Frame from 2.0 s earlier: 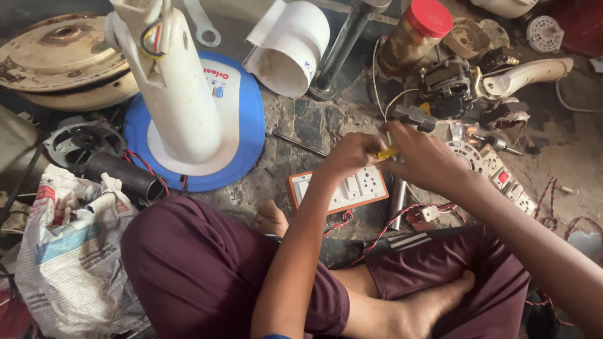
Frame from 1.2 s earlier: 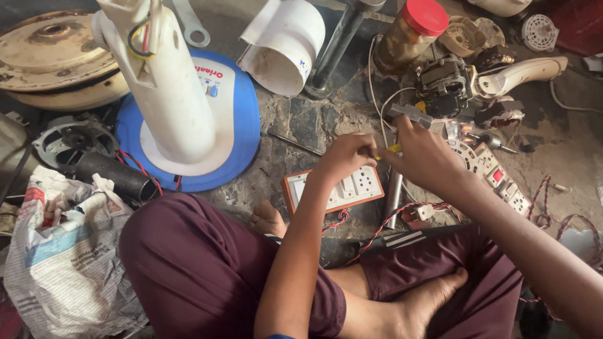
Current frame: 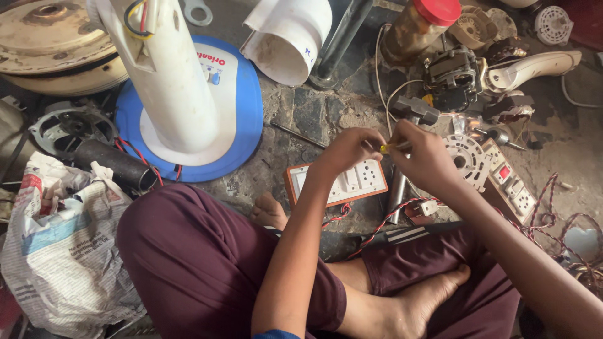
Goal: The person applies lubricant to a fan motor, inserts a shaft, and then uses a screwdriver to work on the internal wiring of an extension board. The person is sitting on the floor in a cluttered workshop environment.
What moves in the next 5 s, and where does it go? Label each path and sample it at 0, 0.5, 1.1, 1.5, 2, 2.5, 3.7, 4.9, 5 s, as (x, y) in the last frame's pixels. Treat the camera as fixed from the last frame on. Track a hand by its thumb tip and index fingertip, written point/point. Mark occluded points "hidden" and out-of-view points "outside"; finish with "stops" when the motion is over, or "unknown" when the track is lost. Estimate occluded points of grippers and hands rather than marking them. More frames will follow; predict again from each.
yellow-handled screwdriver: (388, 148) (383, 148) (381, 153) (397, 149) (453, 167) (454, 211) (361, 189) hidden hidden
white extension board with orange rim: (336, 183) (336, 183) (336, 183) (336, 183) (336, 183) (336, 183) (350, 174) stops
left hand: (382, 159)/(384, 148) (378, 162)/(374, 149) (380, 165)/(374, 148) (362, 155)/(373, 151) (367, 157)/(364, 154) (369, 142)/(364, 139) (303, 192)/(317, 171) (309, 201)/(305, 149) (308, 202)/(304, 149)
right hand: (392, 150)/(398, 141) (390, 151)/(386, 142) (379, 145)/(395, 139) (388, 150)/(395, 141) (456, 179)/(462, 170) (455, 217)/(463, 211) (357, 193)/(377, 171) (329, 161)/(334, 186) (326, 163)/(336, 186)

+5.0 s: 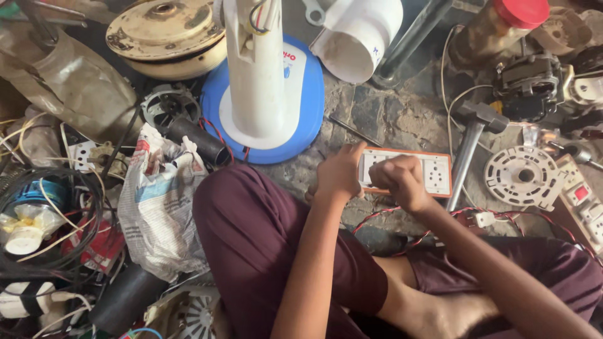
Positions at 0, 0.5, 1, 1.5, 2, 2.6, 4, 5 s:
yellow-handled screwdriver: hidden hidden (388, 183) (387, 174) (389, 180) hidden hidden (487, 256)
left hand: (361, 193)/(363, 140) (361, 193)/(363, 141) (369, 188)/(368, 144) (376, 172)/(378, 166) (363, 182)/(369, 156) (358, 176)/(366, 155) (363, 161)/(371, 151) (363, 182)/(366, 180)
right hand: (387, 155)/(394, 178) (394, 148)/(390, 176) (407, 151)/(387, 167) (409, 146)/(390, 158) (387, 178)/(398, 175) (399, 187)/(407, 183) (391, 186)/(377, 169) (484, 259)/(498, 254)

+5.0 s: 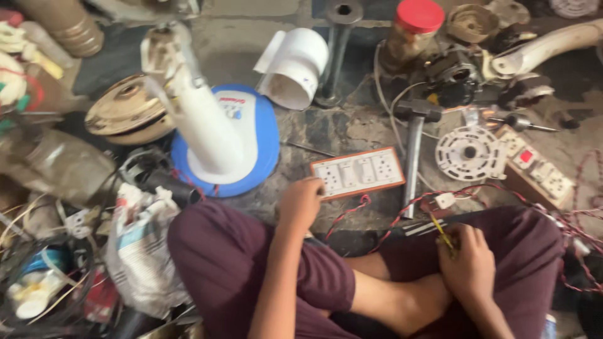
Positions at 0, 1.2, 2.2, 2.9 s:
yellow-handled screwdriver: (443, 234) (447, 231) (342, 151) (322, 151)
left hand: (318, 193)/(320, 191) (376, 142)/(375, 140) (313, 178)/(320, 158) (313, 179)/(321, 160)
right hand: (441, 238)/(452, 231) (440, 235)/(454, 228) (341, 154)/(349, 129) (322, 151)/(324, 142)

